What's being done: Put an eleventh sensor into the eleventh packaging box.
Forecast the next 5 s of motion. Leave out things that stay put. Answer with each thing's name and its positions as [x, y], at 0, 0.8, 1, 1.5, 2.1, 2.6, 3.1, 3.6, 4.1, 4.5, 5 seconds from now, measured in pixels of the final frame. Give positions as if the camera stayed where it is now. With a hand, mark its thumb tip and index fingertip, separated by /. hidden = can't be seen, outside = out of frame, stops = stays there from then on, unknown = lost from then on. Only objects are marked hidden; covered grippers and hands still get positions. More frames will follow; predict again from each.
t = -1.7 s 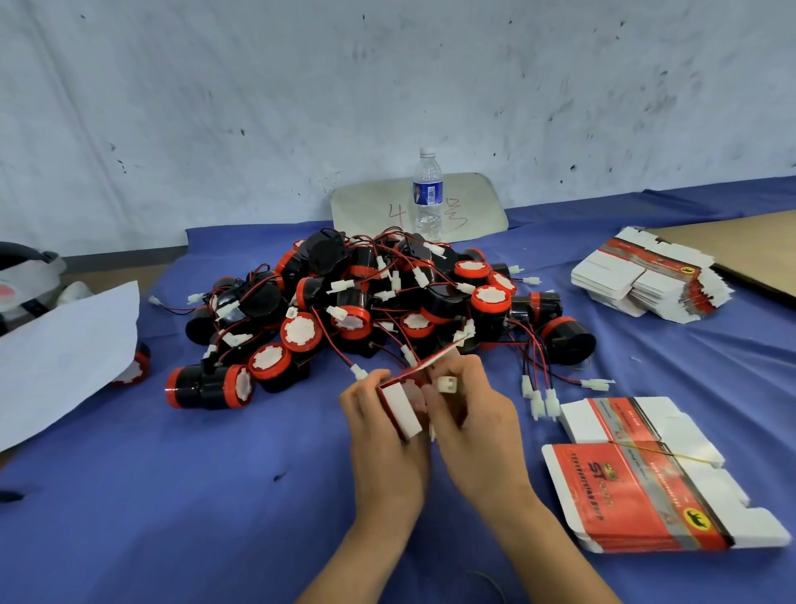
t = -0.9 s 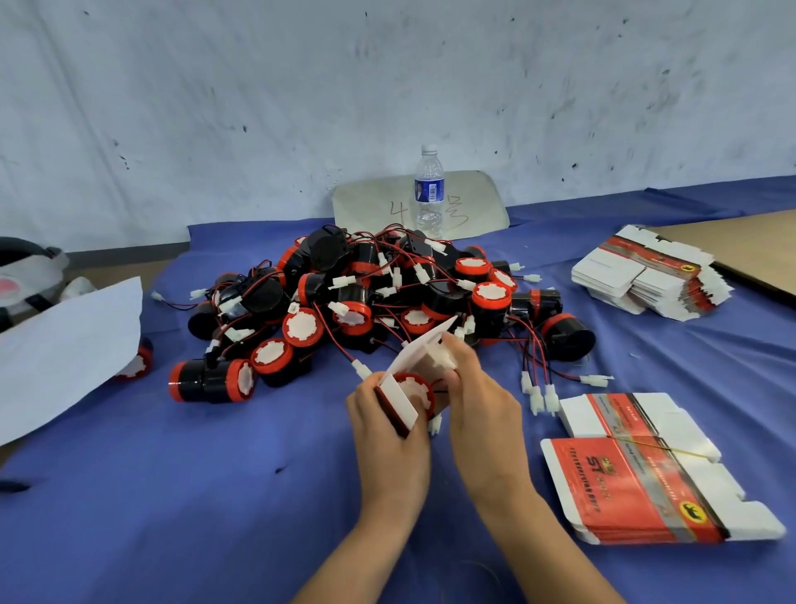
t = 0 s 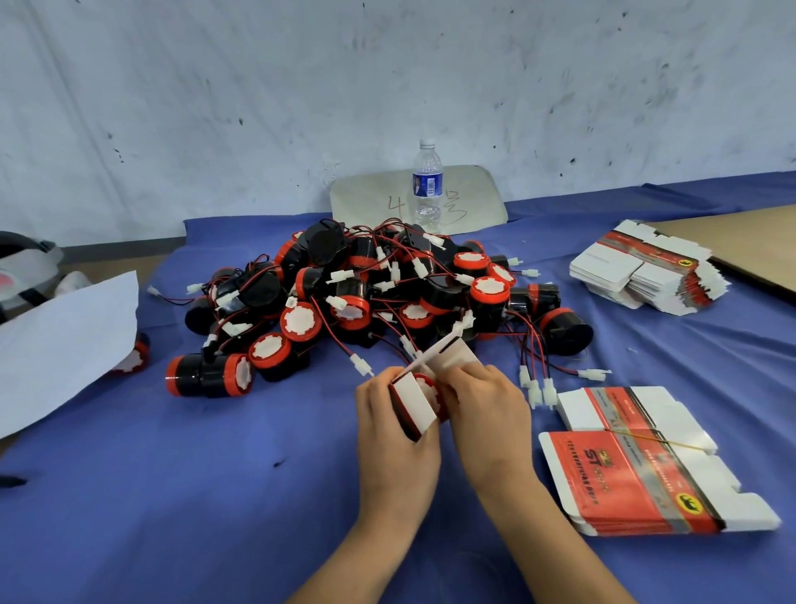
red and white packaging box: [423, 392] [422, 382] [416, 384] [413, 396] [413, 400] [419, 394] [423, 399] [404, 411] [412, 391] [421, 390] [422, 395]
left hand: [434, 402]/[419, 372] [417, 389]/[407, 365] [419, 382]/[404, 353] [412, 380]/[404, 354] [403, 384]/[396, 355] [420, 390]/[393, 340] [417, 380]/[409, 351] [389, 376]/[393, 374] [380, 366]/[403, 336] [405, 368]/[410, 356] [398, 371]/[404, 357]
right hand: [454, 399]/[447, 396] [443, 379]/[435, 377] [452, 359]/[475, 289] [436, 367]/[420, 351] [414, 388]/[409, 368] [435, 375]/[424, 360] [450, 352]/[424, 369] [420, 391]/[402, 387] [429, 371]/[426, 356] [438, 368]/[429, 363] [435, 368]/[430, 367]

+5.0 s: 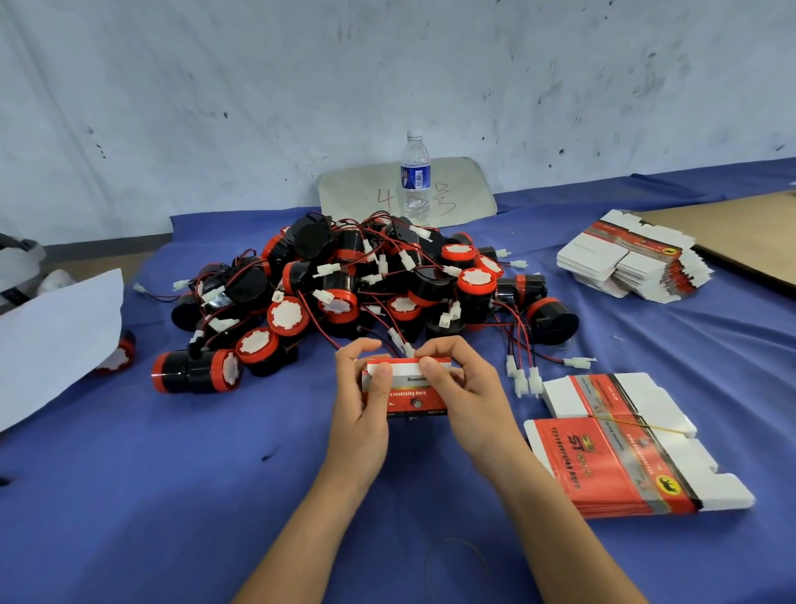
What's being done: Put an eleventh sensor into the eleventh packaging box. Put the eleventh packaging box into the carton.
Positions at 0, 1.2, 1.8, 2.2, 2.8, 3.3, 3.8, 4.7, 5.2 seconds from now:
red and white packaging box: [408, 386] [398, 392] [400, 378] [405, 383] [418, 385] [429, 394] [412, 393] [392, 367] [420, 352]
left hand: [384, 362]/[389, 348] [375, 361]/[371, 357] [414, 379]/[368, 330] [438, 420]/[379, 322] [452, 428]/[382, 322] [456, 436]/[400, 320] [444, 424]/[381, 316] [430, 387]/[344, 315] [433, 399]/[363, 313]
right hand: [421, 359]/[416, 358] [408, 370]/[398, 363] [414, 363]/[412, 356] [410, 372]/[420, 374] [426, 357]/[415, 333] [429, 352]/[419, 338] [408, 375]/[397, 336] [375, 403]/[392, 336] [416, 356]/[436, 339]

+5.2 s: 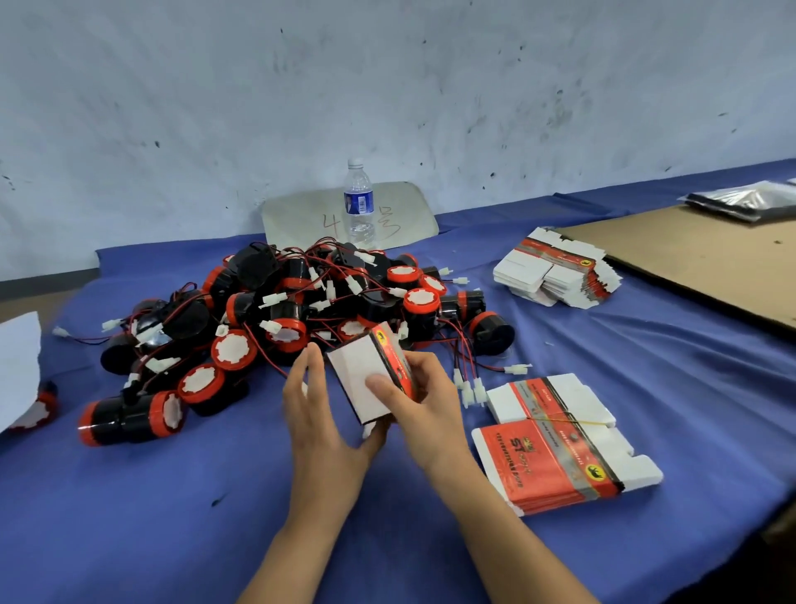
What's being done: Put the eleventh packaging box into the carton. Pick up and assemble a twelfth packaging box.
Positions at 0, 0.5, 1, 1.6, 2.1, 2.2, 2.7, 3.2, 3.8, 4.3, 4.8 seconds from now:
red and white packaging box: [371, 374] outside hidden hidden hidden hidden hidden hidden hidden hidden hidden
red and white packaging box: hidden hidden hidden [534, 442] [575, 328] [570, 313] [519, 364] [536, 358] [504, 392] [392, 368] [364, 385]
rubber-banded stack of flat boxes: [560, 445] [560, 445] [560, 445] [560, 445] [562, 418] [561, 375] [517, 443] [500, 458] [528, 438] stops
left hand: [387, 418]/[311, 341] [378, 425]/[326, 346] [375, 426]/[332, 348] [376, 414]/[339, 344] [373, 416]/[340, 346] [374, 414]/[340, 346] [500, 496]/[487, 405] [448, 514]/[505, 481] [523, 507]/[502, 425] [409, 413]/[394, 391] [382, 386]/[279, 330]
right hand: [367, 378]/[386, 360] outside [751, 263]/[744, 263] [562, 499]/[502, 415] [584, 282]/[588, 280] [590, 271]/[592, 261] [552, 343]/[544, 328] [583, 306]/[581, 311] [531, 321]/[523, 336] [392, 361]/[413, 306] [378, 383]/[355, 373]

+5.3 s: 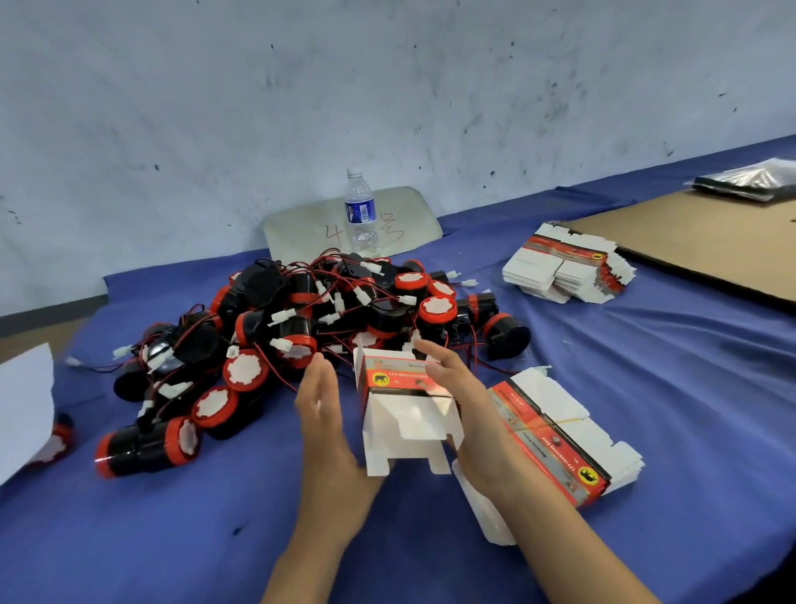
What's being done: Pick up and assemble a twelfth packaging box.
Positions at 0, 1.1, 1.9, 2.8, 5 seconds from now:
red and white packaging box: [405, 401] [363, 411] [363, 419] [379, 408] [413, 418]
left hand: [403, 433]/[338, 355] [333, 416]/[335, 378] [335, 435]/[328, 372] [375, 413]/[352, 358] [296, 411]/[287, 381]
right hand: [424, 372]/[405, 337] [386, 402]/[375, 368] [384, 401]/[389, 369] [387, 393]/[371, 374] [411, 401]/[400, 383]

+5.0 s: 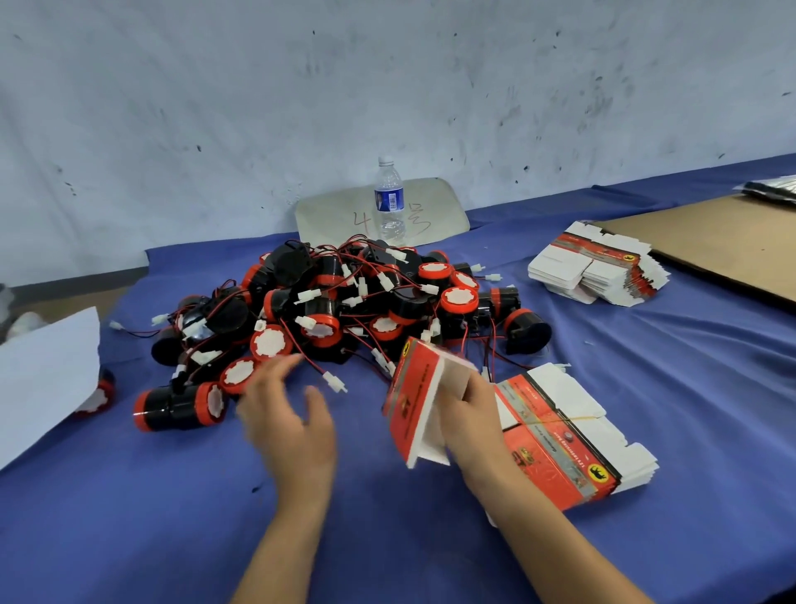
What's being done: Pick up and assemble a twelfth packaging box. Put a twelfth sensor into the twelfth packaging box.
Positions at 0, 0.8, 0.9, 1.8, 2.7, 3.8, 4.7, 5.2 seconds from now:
red and white packaging box: [425, 401] [373, 437] [364, 435] [401, 428] [395, 420] [397, 392] [402, 396] [410, 400]
black and red wired sensor: [200, 405] [194, 390] [209, 382] [408, 410] [397, 412] [394, 406] [402, 407] [413, 405]
left hand: [314, 385]/[308, 357] [191, 374]/[166, 397] [199, 367]/[183, 386] [394, 390]/[336, 334] [412, 413]/[374, 357] [427, 418]/[402, 367] [434, 421]/[406, 362] [437, 427]/[409, 356]
right hand: [425, 386]/[416, 367] [406, 398]/[394, 359] [416, 389]/[406, 347] [418, 367]/[414, 367] [399, 400]/[415, 389] [487, 348]/[480, 333] [434, 365]/[417, 344] [430, 377]/[432, 376]

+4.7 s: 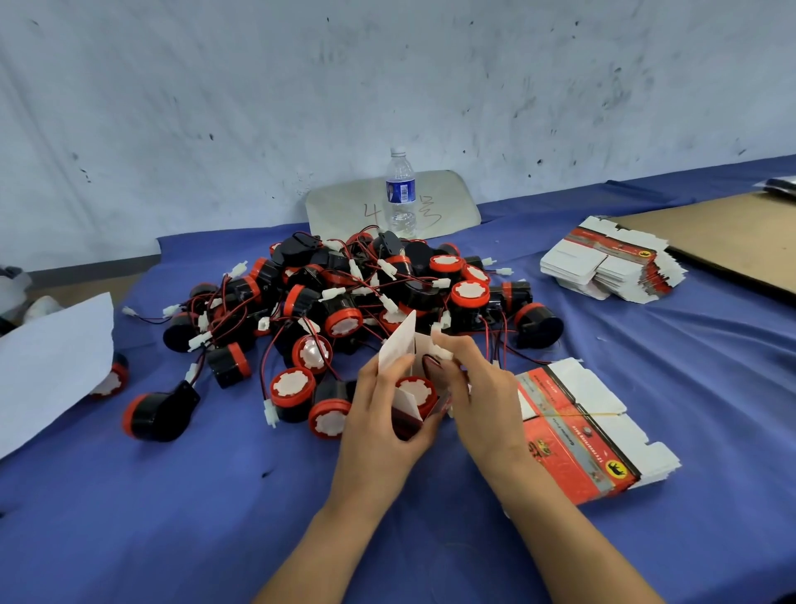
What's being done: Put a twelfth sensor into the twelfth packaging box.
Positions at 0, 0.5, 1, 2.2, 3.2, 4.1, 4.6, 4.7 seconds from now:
red and white packaging box: [413, 386] [421, 391] [409, 383] [408, 386] [430, 416] [414, 428] stops
left hand: [444, 412]/[418, 352] [447, 418]/[421, 346] [436, 409]/[401, 345] [423, 403]/[410, 355] [415, 412]/[450, 407] [369, 410]/[382, 387] [383, 394]/[397, 385] [383, 394]/[401, 384]
right hand: [446, 357]/[429, 334] [441, 369]/[443, 367] [438, 373]/[427, 360] [435, 356]/[418, 334] [449, 340]/[442, 352] [404, 426]/[386, 398] [401, 432]/[385, 403] [403, 433]/[383, 401]

